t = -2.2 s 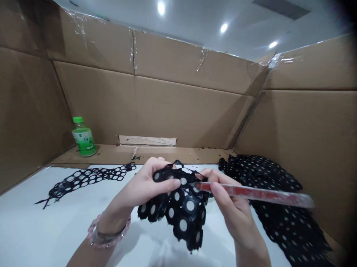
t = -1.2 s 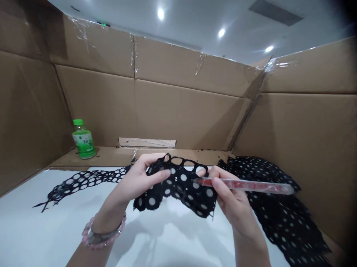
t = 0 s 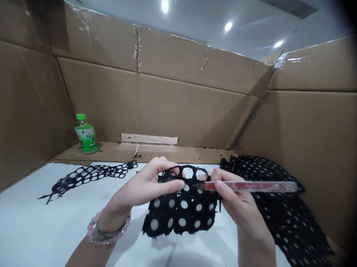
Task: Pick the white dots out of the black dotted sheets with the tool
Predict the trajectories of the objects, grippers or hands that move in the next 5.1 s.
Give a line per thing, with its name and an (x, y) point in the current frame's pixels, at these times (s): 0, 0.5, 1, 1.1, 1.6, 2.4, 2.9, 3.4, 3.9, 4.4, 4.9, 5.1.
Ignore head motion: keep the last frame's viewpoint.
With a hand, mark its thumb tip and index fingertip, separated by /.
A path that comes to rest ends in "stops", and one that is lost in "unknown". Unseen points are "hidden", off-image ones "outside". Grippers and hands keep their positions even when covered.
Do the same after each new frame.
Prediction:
black dotted sheet: (181, 202) (182, 201) (177, 195) (174, 194) (180, 192) (178, 189) (179, 196) (179, 193) (183, 201) (184, 204) (186, 186) (187, 182)
long red and silver picking tool: (248, 186) (253, 191) (221, 225) (233, 223) (255, 189) (260, 218) (265, 191) (246, 191) (252, 193) (237, 226) (292, 214) (237, 212)
left hand: (182, 182)/(177, 180) (181, 179)/(174, 181) (181, 175)/(178, 180) (180, 173)/(178, 178) (187, 173)/(183, 171) (183, 171)/(179, 172) (184, 169)/(175, 175) (185, 164)/(177, 166) (185, 165)/(176, 176) (190, 174)/(185, 185) (183, 157)/(176, 166) (186, 159)/(178, 167)
right hand: (214, 178)/(219, 197) (213, 179)/(221, 200) (200, 184)/(202, 204) (202, 180)/(207, 199) (215, 174)/(217, 192) (207, 181)/(211, 199) (224, 171)/(220, 188) (213, 173)/(213, 193) (212, 175)/(214, 195) (206, 188)/(201, 200) (250, 163)/(238, 148) (211, 165)/(213, 171)

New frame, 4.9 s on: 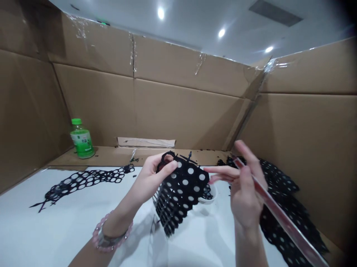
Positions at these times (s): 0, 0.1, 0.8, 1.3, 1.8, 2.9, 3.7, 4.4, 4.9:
black dotted sheet: (181, 189) (182, 185) (184, 203) (226, 207) (209, 193) (205, 181) (200, 186) (226, 208) (212, 192)
long red and silver picking tool: (278, 211) (229, 212) (218, 204) (272, 204) (249, 190) (239, 198) (223, 205) (273, 217) (257, 192)
left hand: (178, 160)/(171, 169) (180, 163)/(173, 170) (183, 161)/(184, 170) unknown
right hand: (240, 164)/(230, 150) (204, 167)/(206, 173) (194, 176)/(213, 182) (233, 173)/(251, 177) (218, 162)/(235, 168) (207, 169)/(224, 175) (203, 171)/(220, 185) (233, 180)/(254, 185) (226, 163)/(246, 169)

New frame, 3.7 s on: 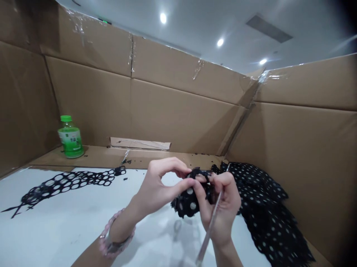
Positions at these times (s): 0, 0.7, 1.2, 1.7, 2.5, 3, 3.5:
black dotted sheet: (191, 194) (217, 219) (203, 201) (184, 209) (197, 194) (230, 213) (197, 215)
long red and silver picking tool: (214, 217) (265, 231) (249, 203) (231, 209) (211, 222) (288, 235) (256, 216)
right hand: (195, 179)/(212, 194) (226, 189)/(246, 196) (219, 171)/(239, 178) (195, 196)/(214, 182) (199, 179)/(218, 190) (235, 195)/(259, 194) (210, 192)/(234, 184)

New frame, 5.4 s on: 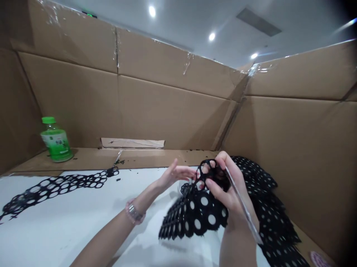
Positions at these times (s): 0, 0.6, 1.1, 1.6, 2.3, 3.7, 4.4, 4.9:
black dotted sheet: (196, 208) (172, 198) (183, 193) (199, 191) (185, 193) (193, 198) (193, 187) (203, 192)
long red and silver picking tool: (243, 203) (208, 198) (203, 198) (245, 201) (215, 190) (228, 201) (223, 195) (258, 190)
left hand: (187, 165)/(195, 178) (175, 177)/(174, 182) (185, 178)/(185, 178) (177, 161)/(177, 160) (179, 178)/(175, 183) (186, 163)/(196, 183) (174, 164)/(171, 161) (171, 151)/(173, 161)
right hand: (203, 178)/(219, 175) (177, 183)/(197, 174) (180, 176)/(202, 176) (213, 177)/(231, 178) (187, 181)/(203, 172) (197, 181)/(214, 174) (186, 176)/(205, 170) (214, 172)/(223, 162)

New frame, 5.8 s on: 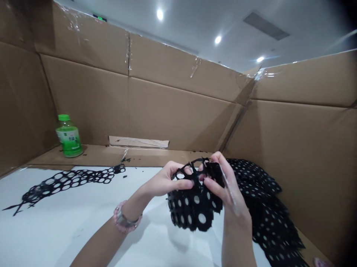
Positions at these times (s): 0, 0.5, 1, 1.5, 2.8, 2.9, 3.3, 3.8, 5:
black dotted sheet: (194, 197) (196, 185) (220, 188) (205, 190) (206, 187) (204, 191) (216, 184) (203, 187) (204, 194)
long red and silver picking tool: (228, 187) (235, 194) (281, 208) (247, 200) (238, 203) (247, 211) (273, 203) (244, 187) (254, 195)
left hand: (197, 186)/(189, 185) (192, 169)/(184, 164) (185, 157)/(182, 163) (197, 167)/(198, 164) (200, 176)/(198, 175) (196, 169)/(196, 173) (170, 146)/(172, 145) (198, 173)/(200, 167) (197, 176)/(201, 171)
right hand: (200, 177)/(216, 169) (194, 176)/(216, 170) (230, 174)/(242, 173) (208, 176)/(222, 170) (201, 176)/(222, 174) (203, 176)/(222, 174) (225, 168)/(232, 163) (201, 169)/(211, 167) (206, 189)/(215, 171)

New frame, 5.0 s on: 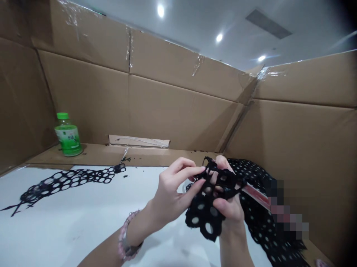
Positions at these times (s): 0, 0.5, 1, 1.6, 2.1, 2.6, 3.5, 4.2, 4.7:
black dotted sheet: (211, 199) (204, 190) (208, 199) (209, 200) (206, 194) (234, 201) (197, 189) (203, 190) (220, 188)
long red and silver picking tool: (267, 202) (252, 198) (257, 197) (265, 205) (262, 196) (297, 204) (236, 189) (253, 206) (277, 201)
left hand: (203, 180)/(207, 174) (195, 169)/(200, 170) (208, 187)/(206, 179) (208, 190)/(208, 176) (174, 149)/(182, 153) (209, 192)/(208, 191) (193, 167)/(186, 180) (202, 174)/(202, 175) (189, 158)/(189, 164)
right hand: (214, 195)/(221, 175) (205, 177)/(214, 171) (211, 182)/(213, 170) (217, 186)/(222, 176) (217, 181)/(227, 175) (236, 185)/(246, 177) (202, 181)/(215, 169) (202, 174)/(226, 176) (219, 174)/(242, 172)

